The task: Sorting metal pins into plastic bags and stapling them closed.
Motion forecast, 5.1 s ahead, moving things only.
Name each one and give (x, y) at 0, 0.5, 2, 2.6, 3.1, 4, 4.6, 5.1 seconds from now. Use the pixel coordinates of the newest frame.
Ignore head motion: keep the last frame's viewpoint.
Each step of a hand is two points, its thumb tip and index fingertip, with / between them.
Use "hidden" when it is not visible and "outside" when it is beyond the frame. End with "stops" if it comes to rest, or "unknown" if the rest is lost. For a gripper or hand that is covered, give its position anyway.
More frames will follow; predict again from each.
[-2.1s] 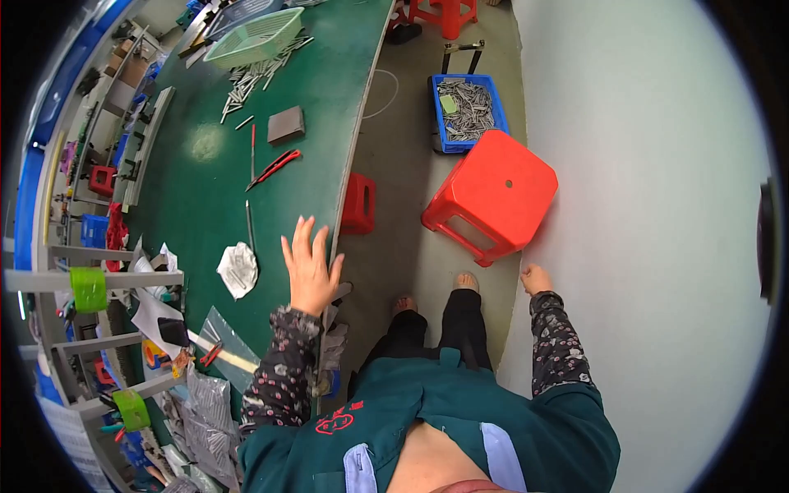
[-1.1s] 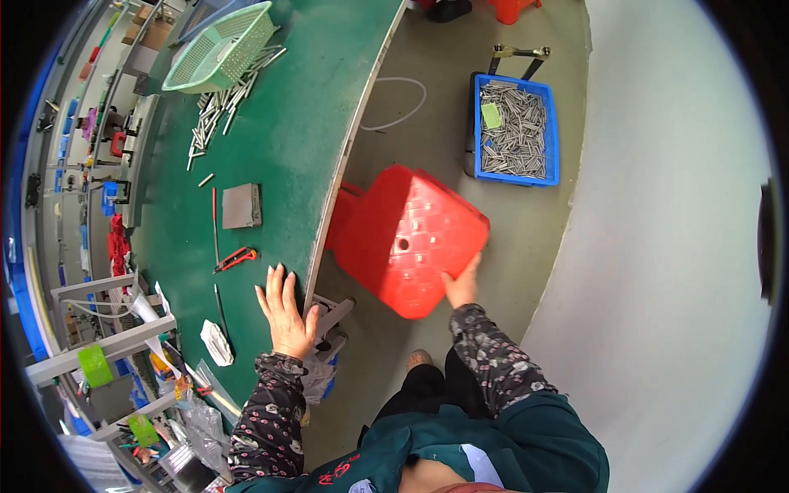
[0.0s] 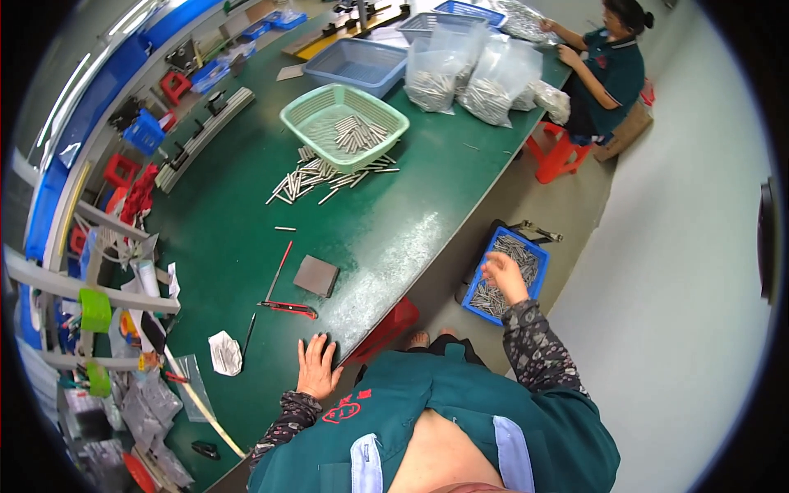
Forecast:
green plastic basket with metal pins: (344, 126) (344, 126) (344, 126) (344, 126) (341, 124) (244, 214) (210, 288) (208, 300)
right hand: (485, 264)/(484, 256) (502, 164)/(507, 156) (517, 237)/(514, 238) (365, 247)/(359, 238) (383, 136)/(381, 163) (295, 216)/(295, 224) (248, 298)/(250, 305) (249, 320)/(258, 324)

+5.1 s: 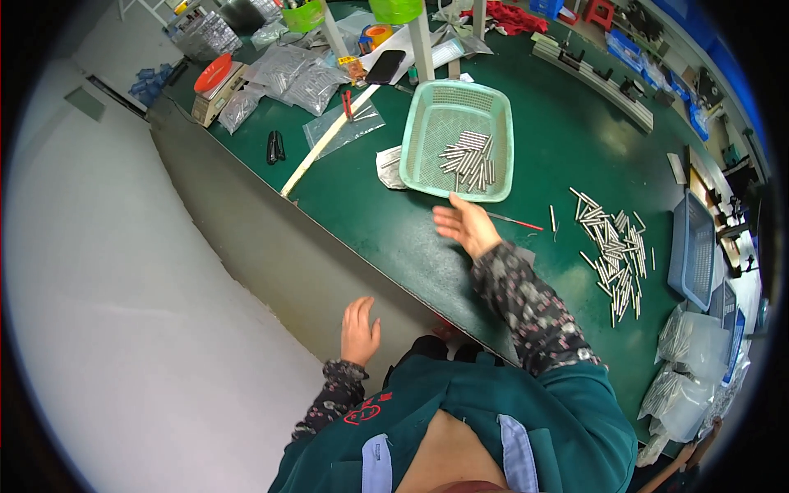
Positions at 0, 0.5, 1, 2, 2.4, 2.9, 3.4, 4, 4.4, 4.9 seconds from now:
pile of loose metal pins: (614, 253) (614, 253) (614, 253) (614, 253) (614, 253) (614, 253) (614, 253) (618, 248) (612, 237) (609, 229)
left hand: (375, 320)/(370, 301) (387, 171)/(383, 161) (376, 162)/(371, 159) (387, 158)/(384, 154) (394, 178)/(388, 172) (365, 197)/(361, 186) (543, 286)/(560, 264) (583, 292)/(608, 270) (579, 265)/(597, 244) (576, 252)/(593, 232)
right hand: (451, 194)/(445, 201) (469, 335)/(467, 332) (469, 330)/(468, 326) (471, 327)/(471, 325) (471, 334)/(470, 329) (556, 343)/(569, 332) (594, 322)/(631, 295) (593, 307)/(618, 288) (587, 282)/(612, 264) (617, 255)/(634, 250)

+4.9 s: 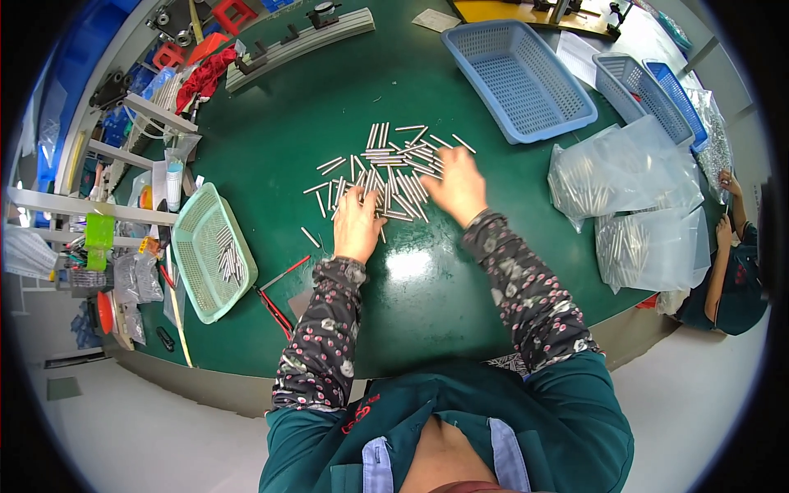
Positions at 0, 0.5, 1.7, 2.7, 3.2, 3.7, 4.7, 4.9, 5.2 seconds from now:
black stapler: (165, 339) (165, 339) (165, 339) (178, 334) (317, 310) (578, 282) (589, 295) stops
clear plastic bag of metal pins: (586, 180) (586, 180) (586, 180) (586, 180) (586, 180) (586, 180) (592, 194) (570, 233) (515, 327)
left hand: (379, 223)/(375, 194) (357, 292)/(349, 266) (212, 354)/(201, 351) (169, 336)/(177, 333) (297, 328)/(308, 301) (522, 237)/(547, 209) (556, 160)/(551, 159) (537, 193)/(530, 189) (450, 323)/(443, 332)
right hand: (425, 182)/(443, 155) (455, 175)/(463, 153) (499, 265)/(501, 260) (489, 340)/(502, 319) (369, 347)/(390, 298) (573, 290)/(581, 261) (614, 232)/(615, 234) (610, 254)/(618, 260) (540, 369)/(550, 368)

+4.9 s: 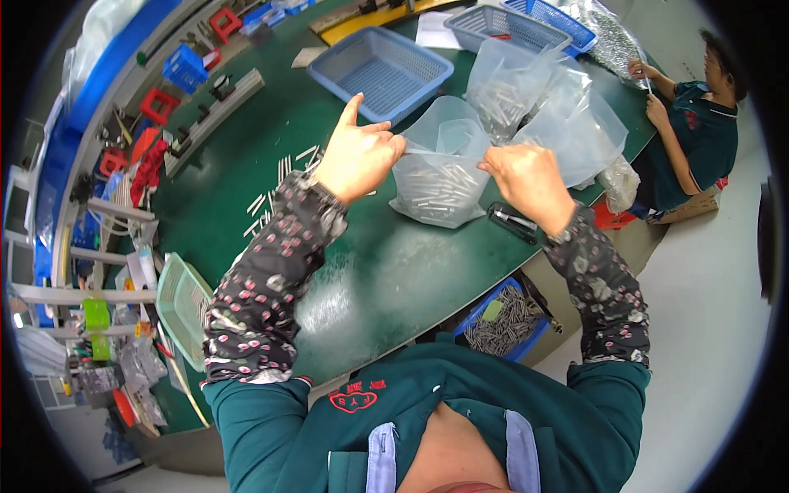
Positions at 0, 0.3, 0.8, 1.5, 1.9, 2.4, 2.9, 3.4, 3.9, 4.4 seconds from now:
clear plastic bag of metal pins: (440, 170) (418, 269) (413, 291) (411, 318) (395, 324) (393, 300) (392, 296) (394, 295) (398, 287) (404, 287)
left hand: (396, 153)/(387, 152) (358, 284)/(353, 293) (348, 304)/(376, 293) (341, 337)/(339, 335) (325, 360)/(320, 359) (339, 323)/(325, 321) (344, 318)/(329, 320) (355, 310)/(352, 293) (339, 282)/(350, 292) (359, 276)/(363, 293)
right hand: (487, 168)/(499, 170) (467, 300)/(474, 294) (484, 311)/(483, 307) (490, 334)/(494, 328) (496, 332)/(494, 328) (482, 294)/(482, 291) (443, 316)/(433, 282) (447, 292)/(446, 290) (451, 258)/(449, 259) (438, 255)/(448, 270)

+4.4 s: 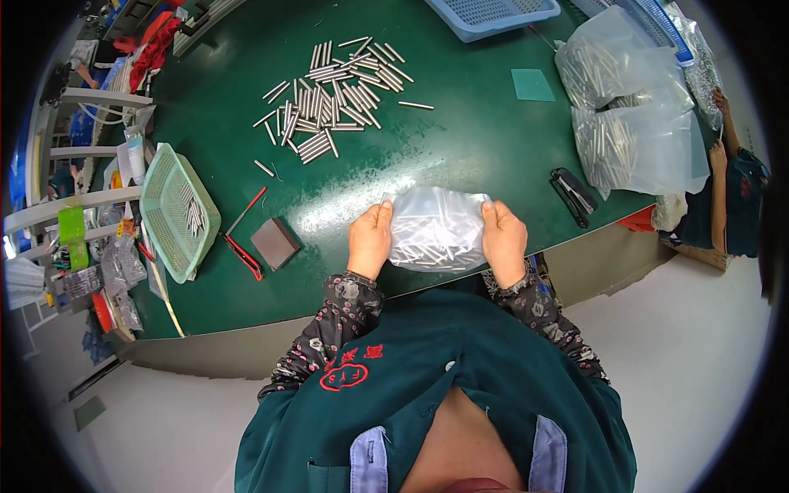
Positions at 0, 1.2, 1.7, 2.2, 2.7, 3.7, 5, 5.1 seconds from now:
clear plastic bag of metal pins: (436, 229) (444, 235) (446, 238) (443, 243) (441, 241) (440, 241) (448, 239) (450, 239)
left hand: (387, 203)/(386, 222) (381, 196)/(378, 200) (377, 212)/(385, 206) (383, 231)/(385, 205) (382, 224)/(380, 215) (387, 239)/(389, 218) (414, 240)/(412, 227) (423, 241)/(422, 227)
right hand: (485, 204)/(488, 223) (519, 226)/(514, 229) (525, 229)/(514, 220) (522, 241)/(520, 222) (521, 233)/(519, 230) (513, 252)/(507, 228) (505, 236)/(503, 229) (505, 235)/(503, 229)

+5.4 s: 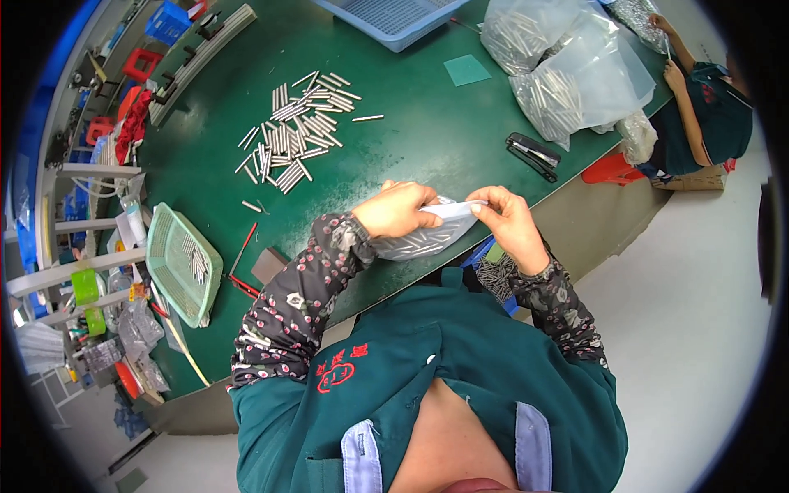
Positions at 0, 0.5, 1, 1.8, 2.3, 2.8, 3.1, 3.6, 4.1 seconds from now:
black stapler: (533, 157) (525, 154) (554, 186) (483, 167) (483, 162) (438, 168) (438, 161) (395, 171) (392, 165)
clear plastic bag of metal pins: (422, 229) (427, 227) (427, 224) (426, 223) (420, 225) (411, 228) (409, 225) stops
left hand: (438, 224)/(435, 212) (435, 221)/(432, 211) (438, 216)/(434, 207) (442, 213)/(439, 201) (419, 211)/(413, 202) (412, 209)/(402, 204) (394, 214)/(388, 204) (367, 216)/(364, 214) (355, 223)/(351, 218)
right hand: (474, 208)/(472, 195) (521, 171)/(535, 149) (584, 172)/(552, 156) (462, 144)/(486, 148) (459, 140)/(479, 147) (414, 149)/(442, 154) (415, 145)/(440, 151) (373, 156)/(405, 155) (370, 149)/(399, 152)

